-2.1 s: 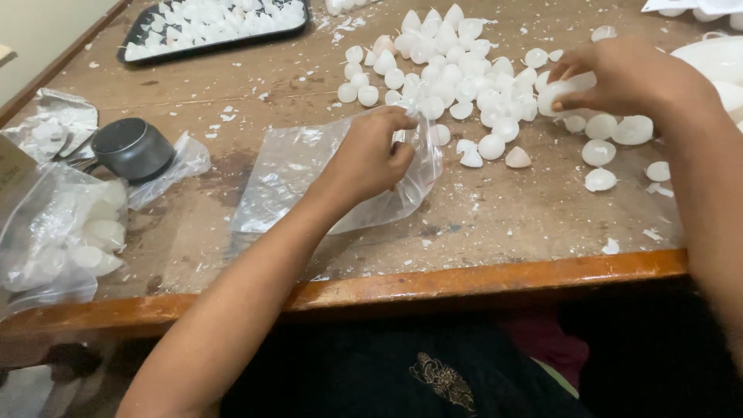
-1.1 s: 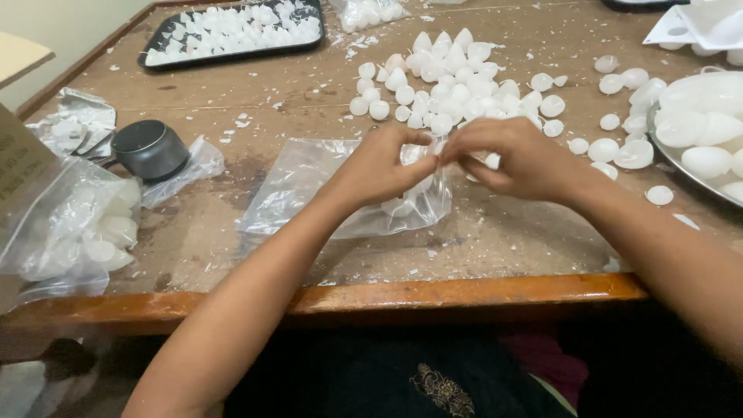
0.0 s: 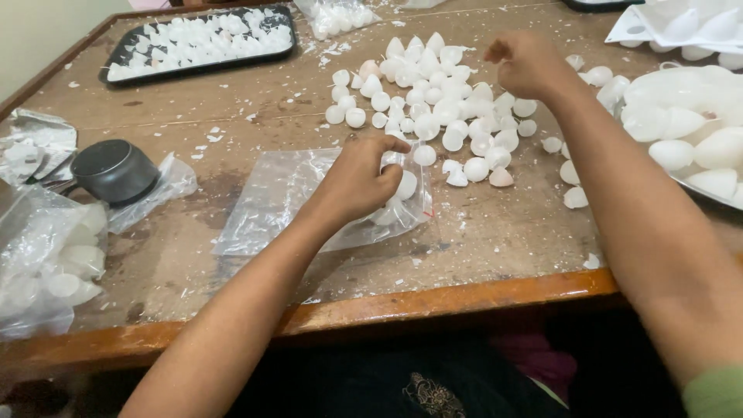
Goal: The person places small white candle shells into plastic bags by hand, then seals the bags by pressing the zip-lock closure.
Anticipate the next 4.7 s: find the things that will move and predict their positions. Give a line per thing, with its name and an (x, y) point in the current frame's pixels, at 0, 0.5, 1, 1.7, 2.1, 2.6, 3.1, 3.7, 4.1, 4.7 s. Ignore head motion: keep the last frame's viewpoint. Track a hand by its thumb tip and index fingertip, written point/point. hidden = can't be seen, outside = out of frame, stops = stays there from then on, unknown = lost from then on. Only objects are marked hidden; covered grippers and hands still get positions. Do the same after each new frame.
clear zip-lock bag: (325, 201) (325, 201) (325, 202) (321, 206) (317, 208) (321, 187) (330, 175) (338, 186) (336, 181) (355, 200)
white candle shell: (404, 185) (404, 185) (404, 185) (403, 182) (403, 177) (403, 172) (403, 172) (400, 151) (378, 156) (387, 155)
white candle shell: hidden hidden hidden (395, 165) hidden hidden hidden hidden (359, 147) (371, 176)
left hand: (391, 167)/(406, 148) (393, 169)/(408, 153) (393, 169)/(407, 151) (382, 151)/(390, 134) (377, 147)/(389, 129) (393, 153)/(404, 132) (380, 143)/(397, 128) (398, 154)/(385, 118) (347, 122)/(343, 101) (364, 142)/(359, 147)
right hand: (509, 67)/(490, 58) (579, 90)/(595, 78) (583, 101)/(594, 85) (416, 123)/(401, 132) (406, 184)/(383, 174) (502, 33)/(497, 31) (461, 84)/(463, 76) (427, 135)/(412, 126) (444, 197)/(439, 171) (458, 178)/(446, 165)

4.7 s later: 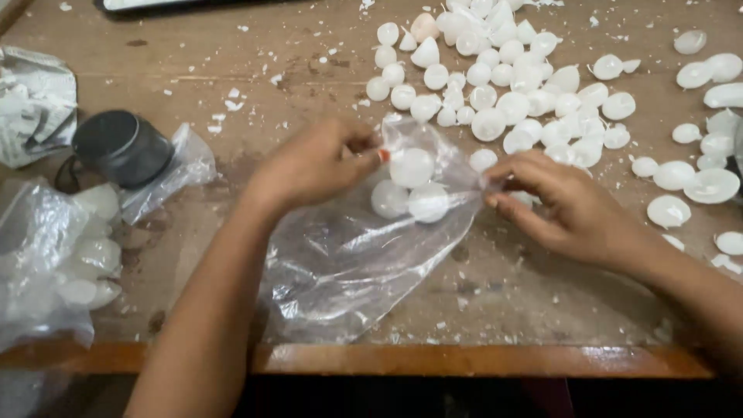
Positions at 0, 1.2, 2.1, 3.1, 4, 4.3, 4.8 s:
clear zip-lock bag: (371, 226) (522, 170) (502, 197) (494, 200) (527, 219) (494, 164) (449, 148)
white candle shell: (411, 167) (516, 252) (516, 246) (503, 243) (499, 245) (478, 211) hidden
white candle shell: (391, 199) (455, 274) (465, 270) (460, 261) (451, 256) (447, 254) hidden
left hand: (385, 159)/(378, 158) (372, 98)/(389, 84) (418, 112)/(424, 87) (405, 122)/(398, 129) (501, 249)/(491, 131) (436, 174)/(473, 132) (478, 183)/(479, 163)
right hand: (494, 209)/(481, 190) (688, 71)/outside (600, 118)/(605, 79) (611, 93)/(608, 92) (588, 137)/(584, 135) (574, 103)/(575, 92) (475, 176)/(480, 155)

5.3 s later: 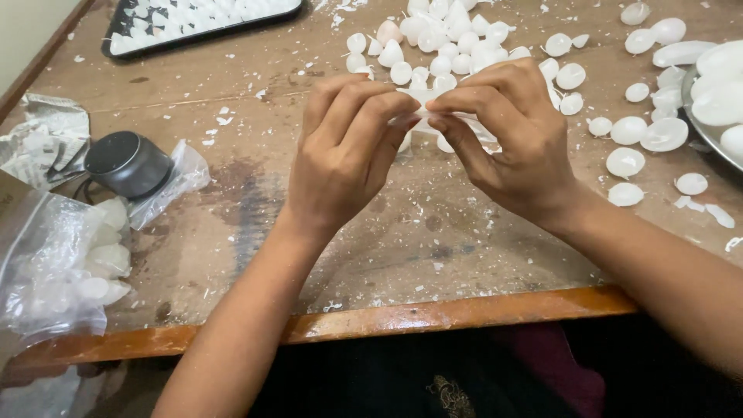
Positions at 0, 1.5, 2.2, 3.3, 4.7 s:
left hand: (415, 119)/(409, 101) (411, 120)/(419, 119) (413, 120)/(404, 100) (406, 116)/(400, 112) (416, 123)/(419, 122)
right hand: (431, 119)/(445, 111) (433, 128)/(447, 114) (436, 125)/(447, 111) (442, 122)/(456, 112) (435, 143)/(454, 125)

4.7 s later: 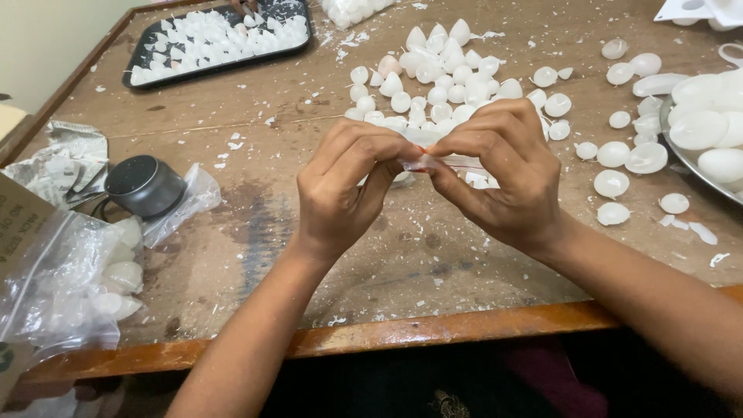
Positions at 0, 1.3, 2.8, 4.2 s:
clear zip-lock bag: (420, 157) (416, 164) (408, 165) (408, 162)
left hand: (406, 151)/(408, 151) (397, 155)/(405, 164) (416, 161)/(410, 149) (396, 146)/(397, 137)

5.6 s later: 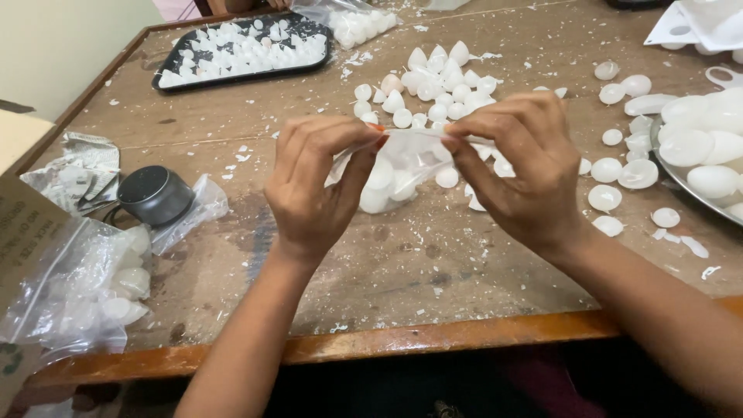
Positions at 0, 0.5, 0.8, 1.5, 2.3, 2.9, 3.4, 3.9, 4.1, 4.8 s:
clear zip-lock bag: (406, 163) (414, 161) (415, 177) (407, 191) (413, 194) (417, 193) stops
white candle shell: hidden (381, 253) (382, 243) (378, 238) (383, 239) stops
left hand: (387, 148)/(374, 139) (380, 80)/(373, 53) (411, 98)/(404, 87) (397, 129)/(406, 107) (391, 129)/(401, 117) (400, 137)/(405, 118) (407, 136)/(406, 120) (400, 136)/(409, 122) (393, 136)/(403, 125) (411, 127)/(408, 111)
right hand: (447, 146)/(462, 132) (469, 78)/(476, 71) (446, 100)/(459, 90) (436, 129)/(441, 120) (429, 131)/(437, 121) (429, 136)/(434, 121) (431, 136)/(436, 121) (429, 137)/(433, 128) (426, 138)/(434, 126) (436, 131)/(448, 122)

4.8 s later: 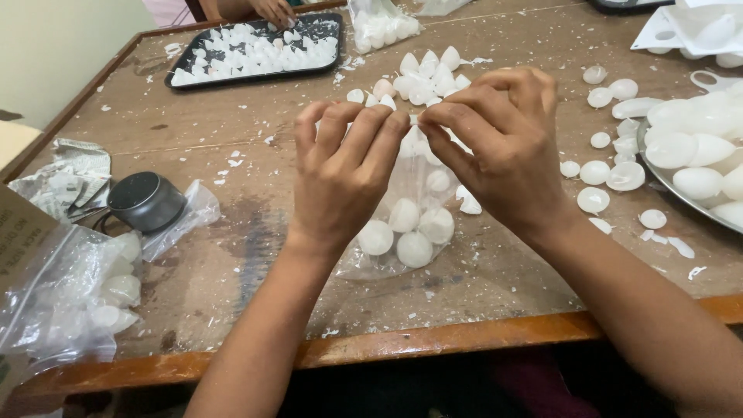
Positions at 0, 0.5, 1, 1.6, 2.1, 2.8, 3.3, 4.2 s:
left hand: (400, 129)/(397, 112) (388, 116)/(378, 105) (395, 129)/(394, 112) (397, 135)/(401, 114) (394, 126)/(391, 106) (378, 123)/(387, 124) (398, 125)/(401, 109) (407, 132)/(403, 114)
right hand: (425, 133)/(437, 124) (427, 125)/(436, 108) (418, 130)/(428, 117) (417, 135)/(433, 123) (429, 121)/(438, 114) (415, 137)/(427, 127) (422, 128)/(439, 120) (425, 131)/(440, 125)

